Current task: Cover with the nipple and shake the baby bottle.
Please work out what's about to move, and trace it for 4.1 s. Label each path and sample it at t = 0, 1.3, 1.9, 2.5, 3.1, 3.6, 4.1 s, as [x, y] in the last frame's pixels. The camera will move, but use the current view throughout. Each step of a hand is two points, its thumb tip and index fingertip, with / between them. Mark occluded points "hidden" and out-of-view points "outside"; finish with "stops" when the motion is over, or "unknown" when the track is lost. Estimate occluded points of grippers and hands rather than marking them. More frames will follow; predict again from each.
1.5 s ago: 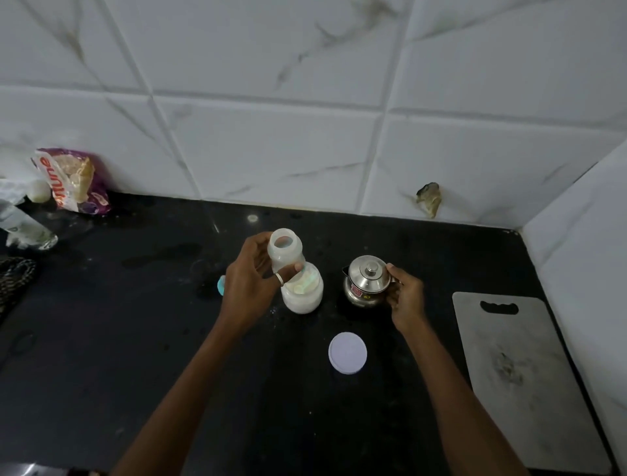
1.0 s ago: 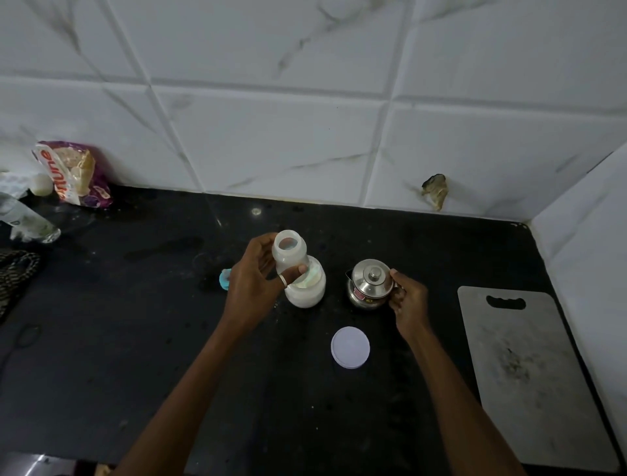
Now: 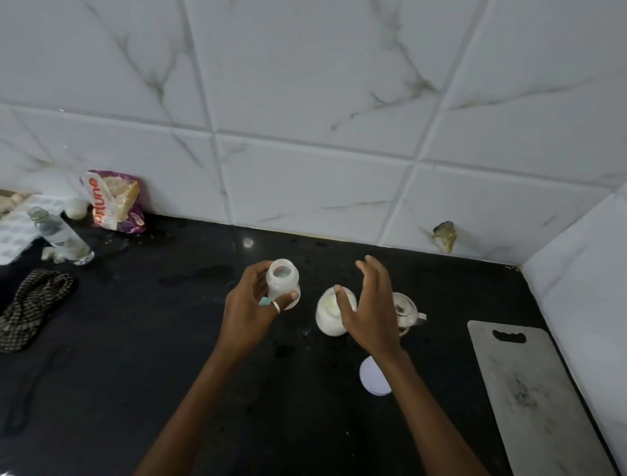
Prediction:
clear plastic baby bottle: [283, 283] [220, 282] [289, 259] [302, 253] [311, 260] [306, 256] [311, 253]
nipple with teal screw ring: [265, 301] [268, 275] [300, 232] [314, 229] [317, 224] [318, 219] [320, 213]
left hand: [295, 298]/[276, 266] [231, 297]/[217, 270] [303, 271]/[289, 233] [325, 266]/[312, 229] [323, 258]/[313, 219] [323, 257]/[314, 220] [326, 250]/[320, 213]
right hand: [340, 288]/[360, 263] [262, 278]/[274, 256] [314, 244]/[287, 217] [301, 237]/[321, 221] [324, 238]/[315, 203] [304, 231]/[322, 199] [312, 220]/[320, 195]

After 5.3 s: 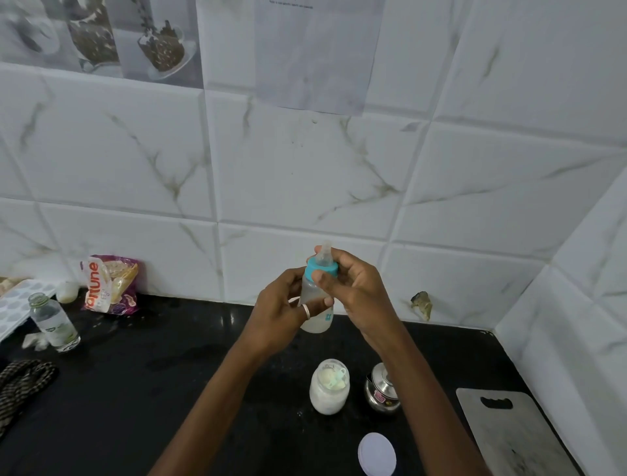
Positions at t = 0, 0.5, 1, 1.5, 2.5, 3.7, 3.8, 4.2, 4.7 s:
clear plastic baby bottle: [316, 302] [310, 296] [307, 297] [311, 292] [333, 271] [332, 250] [355, 226] [323, 246] [327, 243]
nipple with teal screw ring: [322, 266] [321, 267] [323, 270] [324, 264] [348, 236] [354, 216] [391, 211] [342, 211] [350, 208]
left hand: [328, 298]/[317, 272] [311, 298]/[308, 274] [321, 289]/[310, 274] [318, 291]/[308, 268] [271, 258]/[263, 242] [258, 242]/[254, 232] [257, 241]/[254, 231] [259, 239]/[255, 229] [261, 237]/[258, 225]
right hand: [317, 273]/[317, 248] [308, 268]/[323, 247] [306, 266]/[325, 249] [306, 267]/[327, 245] [325, 262]/[334, 245] [331, 232]/[330, 225] [353, 218]/[347, 213] [327, 226]/[327, 219] [324, 224]/[328, 218]

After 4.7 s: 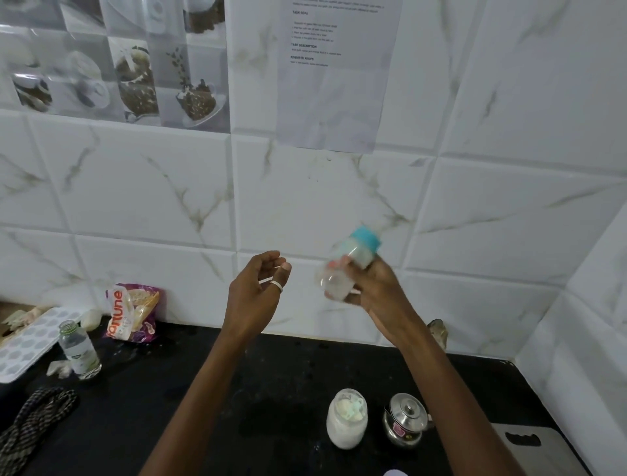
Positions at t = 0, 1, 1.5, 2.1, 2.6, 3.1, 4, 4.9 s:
clear plastic baby bottle: [345, 271] [370, 260] [362, 272] [371, 256] [349, 266] [333, 276] [365, 255] [363, 255]
nipple with teal screw ring: [366, 238] [406, 249] [387, 247] [404, 239] [371, 237] [347, 246] [393, 237] [390, 231]
left hand: [284, 266]/[280, 255] [280, 263]/[277, 253] [280, 259]/[277, 249] [281, 252]/[276, 241] [280, 243]/[276, 234] [275, 237]/[272, 233] stops
right hand: [343, 253]/[345, 247] [368, 252]/[365, 249] [359, 257]/[359, 252] [373, 249]/[367, 242] [347, 253]/[350, 243] [331, 261]/[334, 256] [358, 252]/[362, 236] [353, 245]/[361, 235]

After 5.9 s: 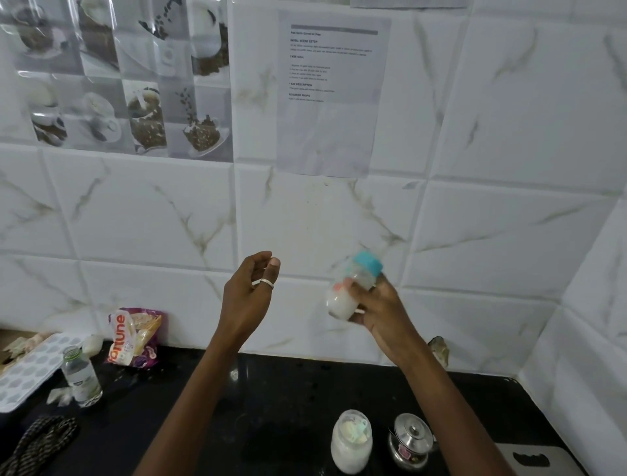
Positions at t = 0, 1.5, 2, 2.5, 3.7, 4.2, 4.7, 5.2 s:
clear plastic baby bottle: [350, 292] [367, 276] [359, 277] [337, 294] [357, 275] [343, 293] [358, 272] [367, 266]
nipple with teal screw ring: [367, 262] [395, 259] [384, 252] [351, 259] [379, 251] [357, 261] [382, 251] [395, 247]
right hand: [344, 281]/[350, 266] [359, 268]/[366, 256] [356, 263]/[362, 254] [334, 277]/[339, 260] [352, 261]/[360, 250] [336, 280]/[345, 264] [349, 263]/[359, 251] [360, 252]/[364, 248]

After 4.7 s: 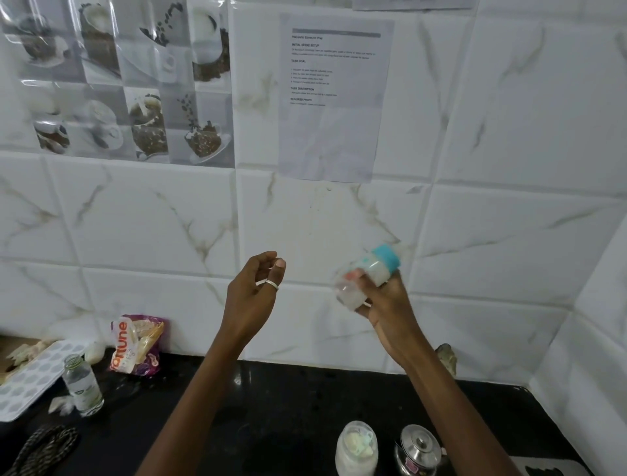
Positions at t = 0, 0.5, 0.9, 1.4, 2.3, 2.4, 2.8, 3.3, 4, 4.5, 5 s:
clear plastic baby bottle: [362, 281] [371, 274] [332, 299] [346, 294] [349, 298] [354, 295] [368, 282] [371, 278] [345, 303] [354, 292] [366, 282]
nipple with teal screw ring: [387, 258] [401, 254] [349, 263] [368, 262] [368, 264] [376, 262] [397, 257] [402, 257] [361, 267] [374, 261] [393, 258]
right hand: [353, 271]/[363, 259] [363, 259]/[368, 255] [327, 282]/[338, 265] [336, 283]/[350, 264] [339, 282]/[353, 262] [346, 278]/[356, 261] [362, 266]/[368, 256] [366, 265]/[370, 258] [337, 292]/[348, 264] [342, 286]/[354, 262] [353, 273]/[368, 256]

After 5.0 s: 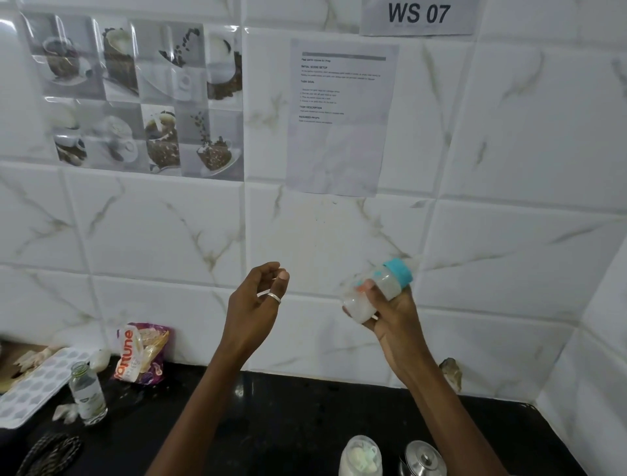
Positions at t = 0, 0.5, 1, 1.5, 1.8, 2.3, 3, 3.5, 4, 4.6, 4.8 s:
clear plastic baby bottle: [371, 295] [370, 304] [355, 319] [349, 321] [346, 322] [356, 306] [361, 299] [347, 312] [343, 310] [343, 313] [358, 297]
nipple with teal screw ring: [398, 272] [391, 276] [370, 284] [365, 286] [359, 286] [378, 276] [382, 272] [363, 279] [358, 276] [357, 280] [378, 267]
right hand: [359, 286]/[373, 269] [357, 294]/[366, 276] [343, 303]/[354, 281] [346, 307]/[351, 282] [341, 306]/[350, 281] [351, 296]/[358, 274] [354, 289]/[362, 271] [341, 298]/[347, 277] [338, 293]/[346, 275] [337, 296]/[346, 281] [348, 284]/[358, 270]

